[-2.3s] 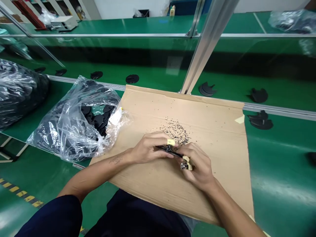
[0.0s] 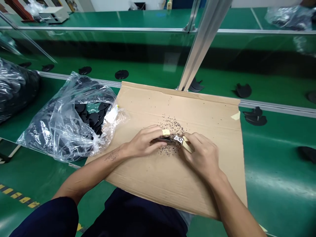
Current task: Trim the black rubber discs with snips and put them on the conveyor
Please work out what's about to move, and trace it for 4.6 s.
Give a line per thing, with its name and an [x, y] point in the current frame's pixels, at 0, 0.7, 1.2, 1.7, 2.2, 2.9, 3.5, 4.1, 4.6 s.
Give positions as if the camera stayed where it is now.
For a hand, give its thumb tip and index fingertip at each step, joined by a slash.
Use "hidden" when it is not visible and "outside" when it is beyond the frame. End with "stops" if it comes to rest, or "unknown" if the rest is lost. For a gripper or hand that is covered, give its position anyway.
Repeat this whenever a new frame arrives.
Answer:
yellow-handled snips: [183, 142] [184, 152] [192, 148] [182, 144] [182, 145] [184, 142] [187, 141] [183, 140] [178, 143]
black rubber disc assembly: [164, 140] [166, 140] [167, 142] [170, 145] [171, 146] [167, 143] [165, 134] [154, 79] [145, 77]
curved black rubber piece: [196, 86] [196, 86] [196, 86] [196, 86] [196, 86] [196, 86] [196, 86] [196, 86] [189, 73]
left hand: [167, 143]/[173, 133] [162, 140]/[167, 136] [161, 138]/[170, 137] [163, 140]/[173, 139] [164, 142]/[174, 141] [166, 145]/[177, 134] [166, 135]/[168, 132] [157, 82]/[156, 78] [183, 76]/[181, 74]
right hand: [183, 140]/[181, 136] [179, 147]/[176, 143] [185, 142]/[182, 139] [186, 139]/[181, 136] [186, 140]/[182, 139] [185, 140]/[181, 134] [188, 140]/[183, 135] [188, 139]/[185, 138] [186, 145]/[181, 142]

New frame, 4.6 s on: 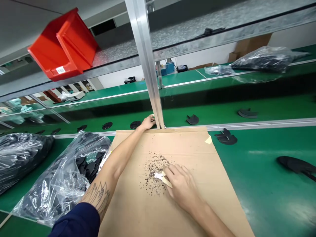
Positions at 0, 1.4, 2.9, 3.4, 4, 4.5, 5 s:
yellow-handled snips: [162, 177] [167, 171] [161, 181] [163, 190] [159, 193] [164, 178] [160, 180]
curved black rubber piece: [153, 119] [143, 175] [144, 187] [146, 181] [143, 185] [139, 179] [139, 181]
black rubber disc: hidden [97, 153] [145, 181] [142, 179] [141, 184] [139, 178] [139, 180]
left hand: [157, 118]/[156, 117] [91, 153]/[98, 148] [150, 182]/[152, 169] [147, 186]/[150, 173] [145, 188]/[148, 177] [147, 184]/[147, 175] [147, 184]/[148, 177]
right hand: [170, 178]/[164, 175] [153, 169]/[162, 173] [149, 180]/[156, 183] [155, 184]/[152, 185] [156, 187]/[148, 187] [157, 176]/[154, 174] [159, 176]/[156, 174]

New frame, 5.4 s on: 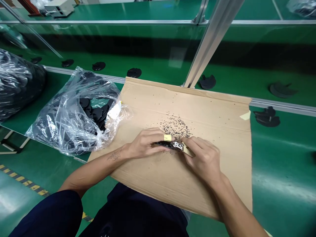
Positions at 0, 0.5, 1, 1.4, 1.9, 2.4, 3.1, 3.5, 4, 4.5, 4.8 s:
yellow-handled snips: [183, 147] [183, 146] [182, 145] [183, 153] [197, 159] [185, 147] [184, 148] [184, 149] [185, 144] [193, 143] [192, 153]
curved black rubber piece: [164, 145] [164, 144] [165, 144] [168, 144] [169, 147] [171, 148] [171, 149] [173, 151] [168, 146] [171, 148] [171, 147]
black rubber disc: [162, 144] [161, 143] [162, 142] [165, 141] [165, 142] [168, 145] [168, 146] [169, 150] [165, 144] stops
left hand: [171, 150]/[174, 140] [170, 148]/[177, 136] [170, 147]/[174, 137] [170, 145]/[171, 139] [163, 140]/[170, 140] [166, 144]/[174, 142] [168, 146]/[174, 142] [167, 146]/[174, 146] [170, 147]/[177, 136] [168, 146]/[176, 138] [175, 152]/[177, 141]
right hand: [184, 143]/[180, 141] [183, 142]/[181, 140] [184, 143]/[181, 140] [179, 147]/[176, 146] [184, 150]/[182, 147] [187, 142]/[181, 139] [188, 141]/[182, 140] [189, 141]/[184, 143] [188, 141]/[184, 137] [190, 141]/[185, 138] [184, 148]/[182, 147]

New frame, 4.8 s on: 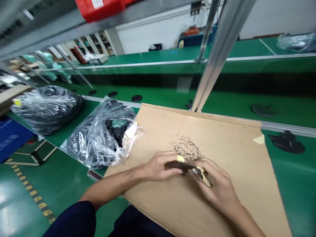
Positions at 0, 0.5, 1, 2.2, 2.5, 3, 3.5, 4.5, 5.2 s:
yellow-handled snips: [201, 175] [196, 176] [191, 176] [205, 166] [205, 168] [205, 170] [200, 171] [203, 191] [200, 188]
curved black rubber piece: [180, 167] [175, 131] [163, 100] stops
black rubber disc: [176, 165] [171, 131] [163, 99] stops
curved black rubber piece: [189, 105] [189, 105] [187, 106] [185, 161] [185, 162] [183, 177] [180, 173] stops
black rubber disc: hidden hidden hidden hidden [122, 123] [180, 163] [178, 163] [175, 169] [176, 167]
left hand: [184, 173]/[186, 162] [173, 126]/[172, 129] [189, 104]/[186, 101] [122, 129]/[122, 128] [119, 123]/[122, 122] [183, 158]/[186, 153] [180, 158]/[184, 152] [186, 184]/[191, 169] [185, 176]/[190, 166]
right hand: [193, 169]/[191, 168] [196, 171]/[190, 165] [195, 172]/[191, 170] [192, 160]/[195, 164] [193, 161]/[197, 166] [190, 168]/[190, 169] [186, 166]/[187, 170] [191, 177]/[187, 174] [190, 175]/[185, 173]

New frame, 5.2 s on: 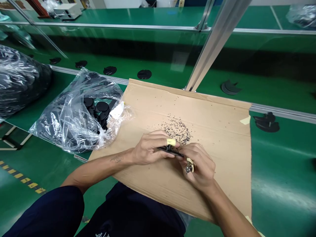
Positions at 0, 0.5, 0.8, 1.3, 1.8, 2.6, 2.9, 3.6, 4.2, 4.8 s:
yellow-handled snips: [190, 167] [198, 161] [194, 164] [194, 159] [186, 148] [185, 146] [189, 146] [196, 154] [187, 149] [187, 148]
curved black rubber piece: [172, 152] [175, 152] [170, 162] [170, 149] [168, 147] [166, 145] [168, 143] [173, 146] [175, 151] [174, 148]
black rubber disc: [167, 149] [169, 150] [160, 160] [166, 147] [165, 145] [164, 144] [164, 140] [169, 142] [172, 147] [171, 146]
left hand: [177, 157]/[182, 147] [168, 141]/[179, 146] [176, 158]/[176, 157] [177, 156]/[180, 145] [175, 153]/[179, 143] [173, 149]/[180, 142] [172, 141]/[175, 134] [165, 141]/[175, 141] [168, 144]/[181, 143] [171, 147]/[182, 142]
right hand: [180, 155]/[176, 154] [182, 153]/[180, 151] [178, 158]/[178, 156] [181, 152]/[180, 150] [185, 145]/[180, 140] [186, 144]/[183, 139] [185, 145]/[181, 139] [191, 145]/[186, 141] [189, 142]/[183, 139] [190, 143]/[185, 141]

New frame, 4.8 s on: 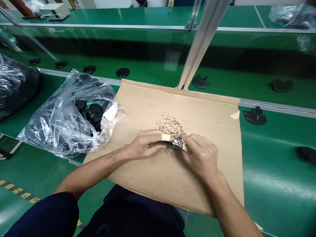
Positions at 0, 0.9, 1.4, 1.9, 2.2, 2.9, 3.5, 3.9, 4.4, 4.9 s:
yellow-handled snips: [181, 144] [186, 148] [183, 149] [170, 158] [179, 152] [176, 151] [195, 142] [192, 143] [197, 139] [198, 141]
curved black rubber piece: [169, 145] [164, 142] [166, 143] [171, 142] [157, 89] [147, 74] stops
black rubber disc: [166, 143] [160, 140] [162, 141] [167, 143] [156, 88] [147, 73] stops
curved black rubber piece: [200, 82] [200, 82] [200, 82] [200, 82] [200, 82] [200, 82] [158, 93] [173, 153] [183, 143] [181, 139]
black rubber disc: hidden hidden hidden hidden hidden hidden hidden hidden [100, 109] [139, 139]
left hand: [165, 145]/[175, 139] [165, 142]/[169, 137] [166, 147]/[169, 138] [165, 140]/[156, 143] [151, 87]/[152, 87] [193, 71]/[190, 69] [155, 91]/[155, 89] [163, 139]/[170, 141] [95, 108]/[101, 105] [148, 128]/[149, 131]
right hand: [183, 140]/[179, 138] [180, 145]/[175, 142] [178, 145]/[175, 144] [182, 148]/[172, 147] [185, 146]/[176, 141] [185, 148]/[177, 140] [186, 138]/[184, 134] [178, 145]/[172, 138] [182, 138]/[179, 135] [183, 138]/[184, 139]

